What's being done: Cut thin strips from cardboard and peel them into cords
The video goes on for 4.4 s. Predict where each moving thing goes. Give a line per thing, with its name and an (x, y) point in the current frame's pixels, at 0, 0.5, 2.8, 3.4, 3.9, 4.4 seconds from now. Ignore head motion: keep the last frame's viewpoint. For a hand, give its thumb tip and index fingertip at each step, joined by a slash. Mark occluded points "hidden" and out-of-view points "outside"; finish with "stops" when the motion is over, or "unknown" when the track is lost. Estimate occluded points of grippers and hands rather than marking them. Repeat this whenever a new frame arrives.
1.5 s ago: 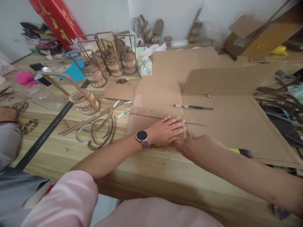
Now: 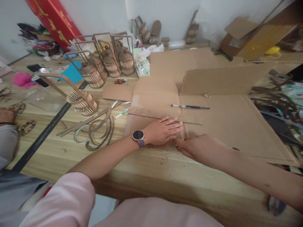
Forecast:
yellow and black utility knife: (208, 148) (203, 147) (188, 147) (194, 144) (197, 144) (212, 140)
left hand: (176, 137)/(181, 128) (174, 137)/(181, 130) (171, 129)/(175, 120) (167, 134)/(171, 125) stops
right hand: (182, 146)/(179, 146) (179, 145)/(177, 145) (182, 147)/(185, 146) (173, 144)/(173, 145) (174, 143)/(173, 145) (178, 142)/(169, 144)

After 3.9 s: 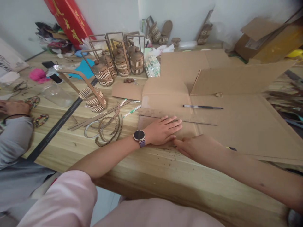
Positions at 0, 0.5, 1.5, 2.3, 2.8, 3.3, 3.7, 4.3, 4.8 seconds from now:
yellow and black utility knife: (208, 148) (225, 145) (236, 150) (228, 148) (204, 148) (185, 148) (202, 148) stops
left hand: (176, 136)/(181, 126) (176, 136)/(181, 127) (175, 137)/(181, 128) (175, 137)/(181, 127) (177, 138)/(182, 129) (170, 137)/(176, 129) stops
right hand: (183, 146)/(182, 148) (187, 145)/(178, 146) (203, 149)/(199, 149) (192, 147)/(182, 149) unknown

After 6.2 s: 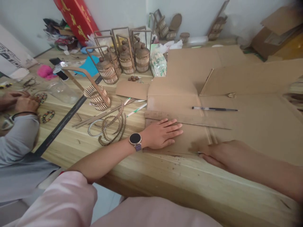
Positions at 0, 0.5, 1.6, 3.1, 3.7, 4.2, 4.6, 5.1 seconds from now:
yellow and black utility knife: (203, 153) (227, 152) (206, 152) (210, 154) (214, 153) (211, 152) (209, 151) (206, 150)
left hand: (174, 141)/(181, 132) (173, 140)/(180, 132) (173, 139)/(180, 130) (173, 137)/(180, 130) (173, 137)/(179, 129) (167, 135)/(173, 132) stops
right hand: (199, 152)/(203, 157) (183, 149)/(184, 153) (183, 150)/(182, 153) (186, 151)/(188, 157) (180, 150)/(173, 151) unknown

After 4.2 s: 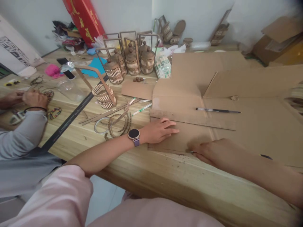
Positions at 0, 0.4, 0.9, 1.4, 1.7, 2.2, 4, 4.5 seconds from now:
yellow and black utility knife: (216, 152) (214, 151) (211, 150) (195, 149) (211, 150) (210, 150) (193, 152) (191, 150)

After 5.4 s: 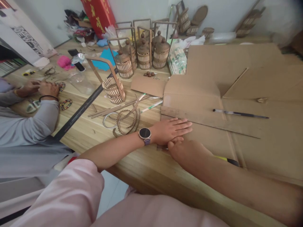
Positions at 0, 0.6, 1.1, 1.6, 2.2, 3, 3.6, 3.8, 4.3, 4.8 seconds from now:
yellow and black utility knife: (218, 158) (210, 155) (195, 150) (212, 153) (225, 158) (212, 154) (238, 160) (224, 129) (267, 128) (267, 128)
large flattened cardboard sheet: (242, 122) (242, 122) (242, 122) (242, 122) (242, 122) (242, 122) (242, 122) (242, 122) (242, 122) (249, 120)
left hand: (182, 139)/(191, 130) (181, 130)/(186, 126) (183, 135)/(188, 124) (183, 136)/(189, 124) (183, 136)/(190, 126) (183, 135)/(190, 125) (183, 135)/(189, 125) (182, 133)/(186, 124) (190, 162)/(194, 160) (198, 171)/(206, 175)
right hand: (178, 151)/(173, 146) (183, 149)/(185, 151) (175, 147)/(175, 147) (178, 148)/(174, 149) (192, 153)/(179, 154) (177, 148)/(174, 149) (206, 155)/(204, 160) (222, 131)/(211, 126) (266, 159)/(253, 170) (285, 180)/(287, 183)

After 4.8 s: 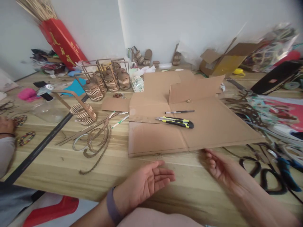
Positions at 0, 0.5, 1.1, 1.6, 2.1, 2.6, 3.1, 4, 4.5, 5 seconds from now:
yellow and black utility knife: (177, 122) (177, 122) (177, 122) (177, 122) (177, 122) (177, 122) (177, 122) (177, 122) (158, 124) (262, 156)
large flattened cardboard sheet: (186, 116) (183, 114) (178, 114) (176, 113) (175, 113) (177, 117) (177, 119) (176, 115) (173, 116) (176, 119)
left hand: (158, 163)/(165, 163) (153, 143)/(148, 149) (142, 136)/(138, 141) (138, 134)/(138, 140) (147, 139)/(153, 147) (162, 142)/(167, 151) (161, 144)/(169, 153) (159, 138)/(168, 148) (158, 150)/(165, 160) (183, 163)/(183, 168)
right hand: (204, 149)/(208, 150) (198, 145)/(198, 147) (191, 143)/(194, 152) (189, 144)/(193, 153) (187, 144)/(190, 153) (182, 149)/(181, 158) (221, 149)/(222, 164) (197, 176)/(189, 165) (164, 133)/(163, 127) (259, 172)/(241, 169)

